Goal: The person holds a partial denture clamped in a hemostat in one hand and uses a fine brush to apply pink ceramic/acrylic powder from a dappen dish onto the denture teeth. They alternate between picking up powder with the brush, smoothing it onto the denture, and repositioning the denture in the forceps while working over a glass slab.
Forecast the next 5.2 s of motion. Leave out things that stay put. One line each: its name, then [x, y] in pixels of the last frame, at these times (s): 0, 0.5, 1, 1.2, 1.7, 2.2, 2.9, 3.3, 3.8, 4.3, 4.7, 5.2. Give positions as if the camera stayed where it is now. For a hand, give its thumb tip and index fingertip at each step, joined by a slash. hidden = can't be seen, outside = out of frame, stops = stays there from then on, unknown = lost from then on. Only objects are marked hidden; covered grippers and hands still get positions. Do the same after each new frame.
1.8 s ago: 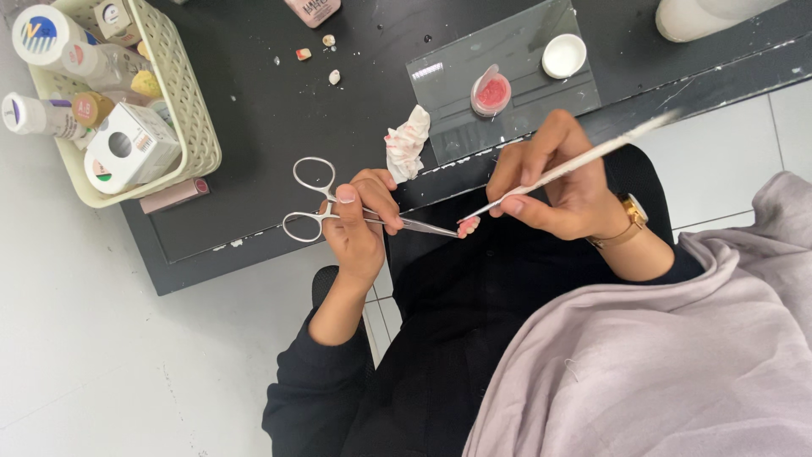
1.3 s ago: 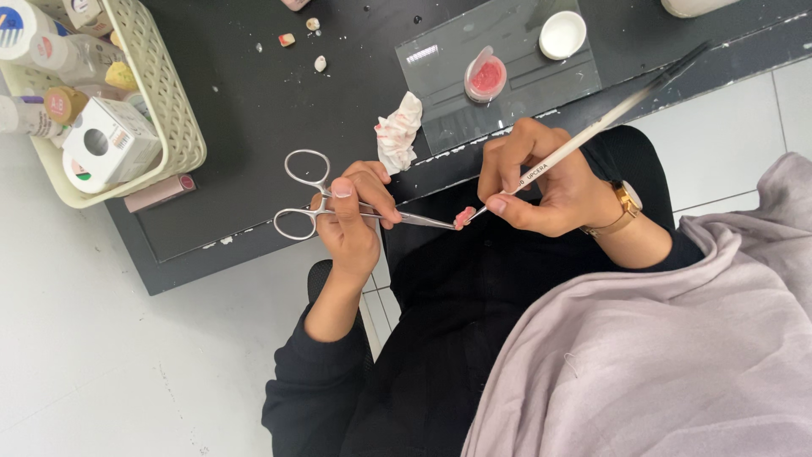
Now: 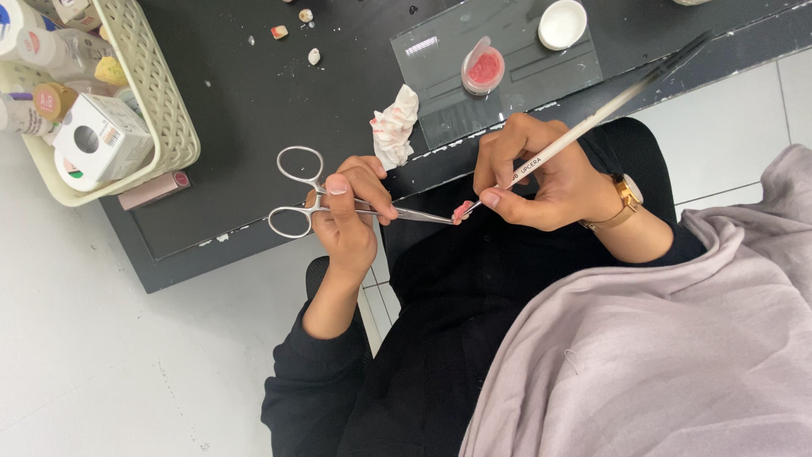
steel hemostat forceps: [360, 204] [360, 204] [360, 204] [360, 205] [360, 206] [360, 207] [365, 200] [364, 200] [363, 200] [361, 201] [359, 190] [356, 177]
small partial denture: [462, 212] [463, 212] [462, 212] [463, 212] [461, 214] [461, 214] [465, 205] [466, 206] [464, 205] [462, 205] [463, 167] [446, 115]
fine white brush with black end: [580, 129] [583, 129] [587, 125] [587, 128] [589, 126] [576, 135] [623, 91] [652, 86] [623, 73] [619, 63] [657, 44] [663, 80]
left hand: [333, 177]/[385, 213] [333, 177]/[384, 213] [333, 177]/[385, 213] [333, 179]/[385, 213] [333, 180]/[385, 213] [333, 179]/[384, 214] [337, 173]/[389, 206] [337, 174]/[388, 207] [335, 173]/[388, 206] [332, 174]/[386, 205] [341, 181]/[374, 181] [375, 175]/[370, 169]
right hand: [484, 197]/[508, 179] [488, 194]/[509, 178] [487, 192]/[511, 176] [488, 193]/[512, 177] [488, 192]/[512, 176] [494, 180]/[519, 158] [557, 89]/[573, 68] [558, 73]/[564, 66] [527, 64]/[540, 61] [522, 67]/[531, 61] [584, 50]/[583, 42] [586, 82]/[611, 58]

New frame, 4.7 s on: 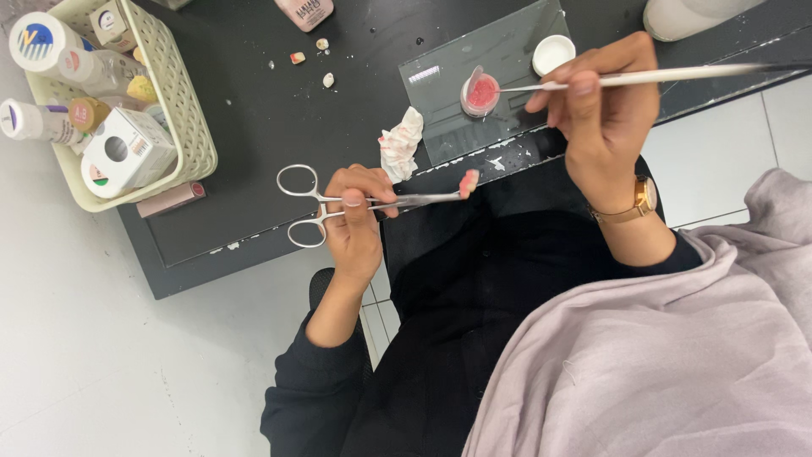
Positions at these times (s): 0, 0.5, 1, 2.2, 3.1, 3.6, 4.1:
steel hemostat forceps: [369, 203] [367, 191] [386, 204] [388, 202] [412, 200] [422, 204] [416, 196]
small partial denture: [468, 184] [453, 136] [461, 134] [459, 129] [400, 104] [422, 104] [410, 103]
fine white brush with black end: [647, 77] [653, 109] [627, 169] [605, 172] [612, 153] [607, 151] [606, 151]
left hand: [352, 194]/[383, 196] [385, 189]/[380, 183] [419, 198]/[408, 191] [420, 199]/[410, 192] [429, 207]/[446, 189] [425, 201]/[459, 191] [443, 204]/[448, 187]
right hand: [582, 80]/[580, 74] [583, 109]/[606, 88] [535, 144]/[573, 133] [516, 146]/[549, 135] [562, 131]/[598, 115] [560, 128]/[594, 112] [558, 126]/[593, 113]

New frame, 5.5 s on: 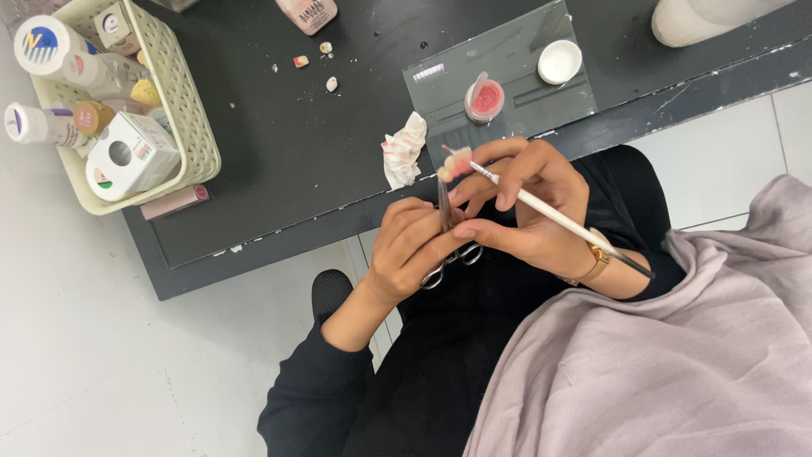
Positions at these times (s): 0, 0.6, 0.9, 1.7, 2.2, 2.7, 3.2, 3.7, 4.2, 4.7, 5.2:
steel hemostat forceps: [447, 226] [468, 230] [466, 228] [458, 212] [454, 213] [461, 213] stops
small partial denture: [455, 164] [500, 171] [480, 170] [439, 160] [449, 160] [464, 163] [472, 164] [469, 167] stops
fine white brush with black end: [548, 211] [569, 200] [567, 199] [550, 186] [543, 195] [553, 199] [558, 203] [562, 204] [558, 207] [560, 199] [539, 208]
left hand: [463, 233]/[467, 225] [460, 243]/[472, 240] [445, 242]/[470, 215] [452, 214]/[476, 231] [448, 219]/[480, 229] [458, 221]/[483, 230] stops
right hand: [463, 227]/[499, 194] [482, 224]/[525, 190] [474, 223]/[514, 192] [509, 171]/[533, 161] [500, 174]/[526, 167] [513, 172]/[533, 171] [519, 169]/[541, 172] [522, 169]/[541, 177] [517, 172]/[539, 176] [519, 168]/[543, 169] [496, 185]/[522, 181]

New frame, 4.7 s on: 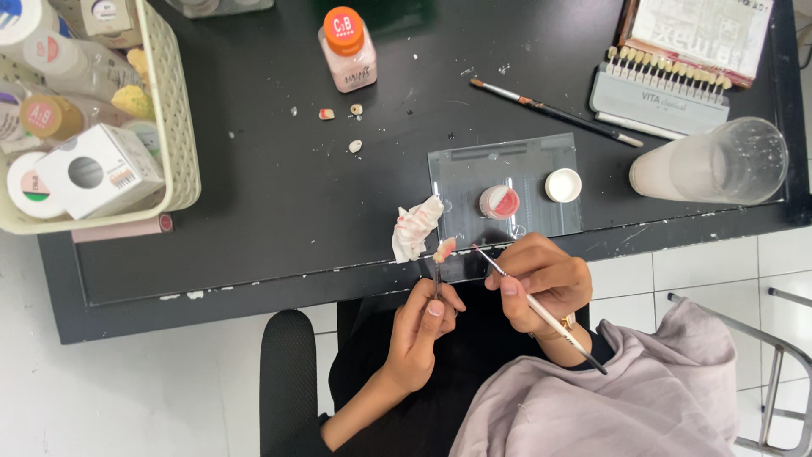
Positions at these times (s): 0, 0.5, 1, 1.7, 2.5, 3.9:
fine white brush with black end: [538, 308] [520, 312] stops
right hand: [507, 272]/[526, 278] [482, 280]/[509, 285] [484, 284]/[510, 288] [477, 285]/[501, 293] [478, 284]/[500, 293] [483, 283]/[507, 290]

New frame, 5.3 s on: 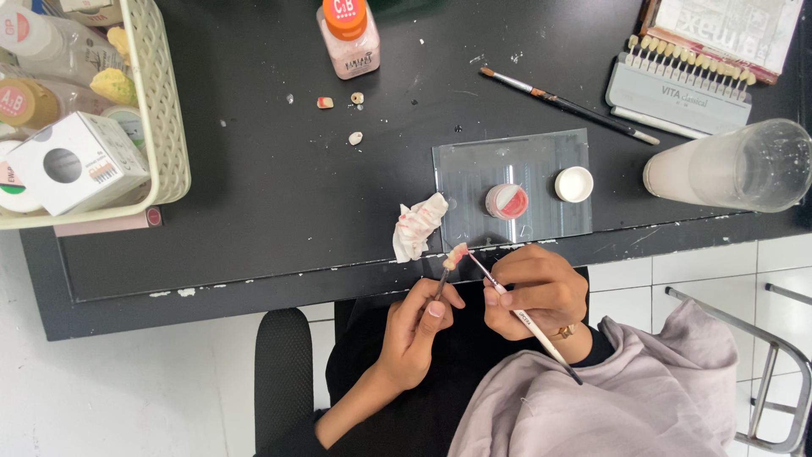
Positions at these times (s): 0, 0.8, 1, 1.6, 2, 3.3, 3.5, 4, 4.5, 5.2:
fine white brush with black end: [524, 317] [524, 317] [526, 316] [526, 315] [529, 314] [530, 318] [530, 318] [622, 285] [640, 269] [635, 266]
right hand: [487, 283]/[512, 291] [486, 284]/[512, 290] [487, 283]/[512, 289] [487, 282]/[515, 288] [493, 285]/[519, 290] [493, 287]/[520, 290] [493, 285]/[519, 288] [577, 273]/[569, 249] [578, 235]/[557, 219] [564, 224]/[547, 218]

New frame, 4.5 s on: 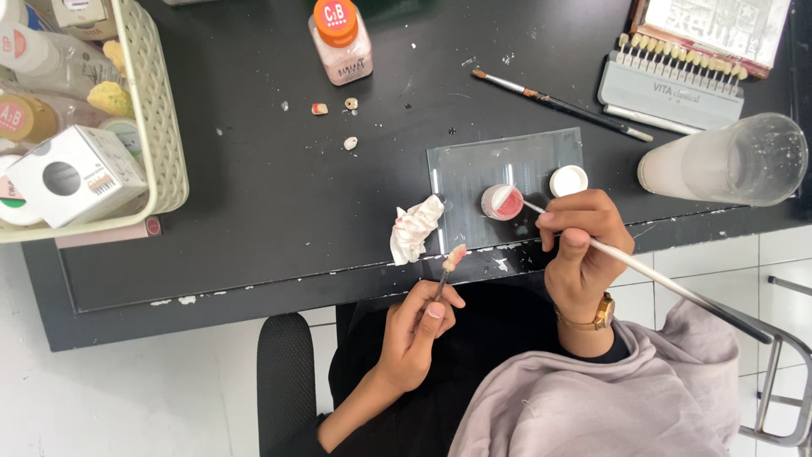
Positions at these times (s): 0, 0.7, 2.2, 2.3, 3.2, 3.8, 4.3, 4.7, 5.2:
fine white brush with black end: [637, 265] [632, 262] [623, 259] [625, 258] [620, 258] [650, 267] [539, 314] [523, 315] [523, 314]
right hand: [574, 233]/[554, 218] [560, 222]/[544, 216] [551, 220]/[537, 217] [555, 221]/[539, 216] [544, 220]/[536, 219] [596, 246]/[593, 226] [493, 294]/[521, 291] [480, 287]/[507, 292] [479, 284]/[507, 287]

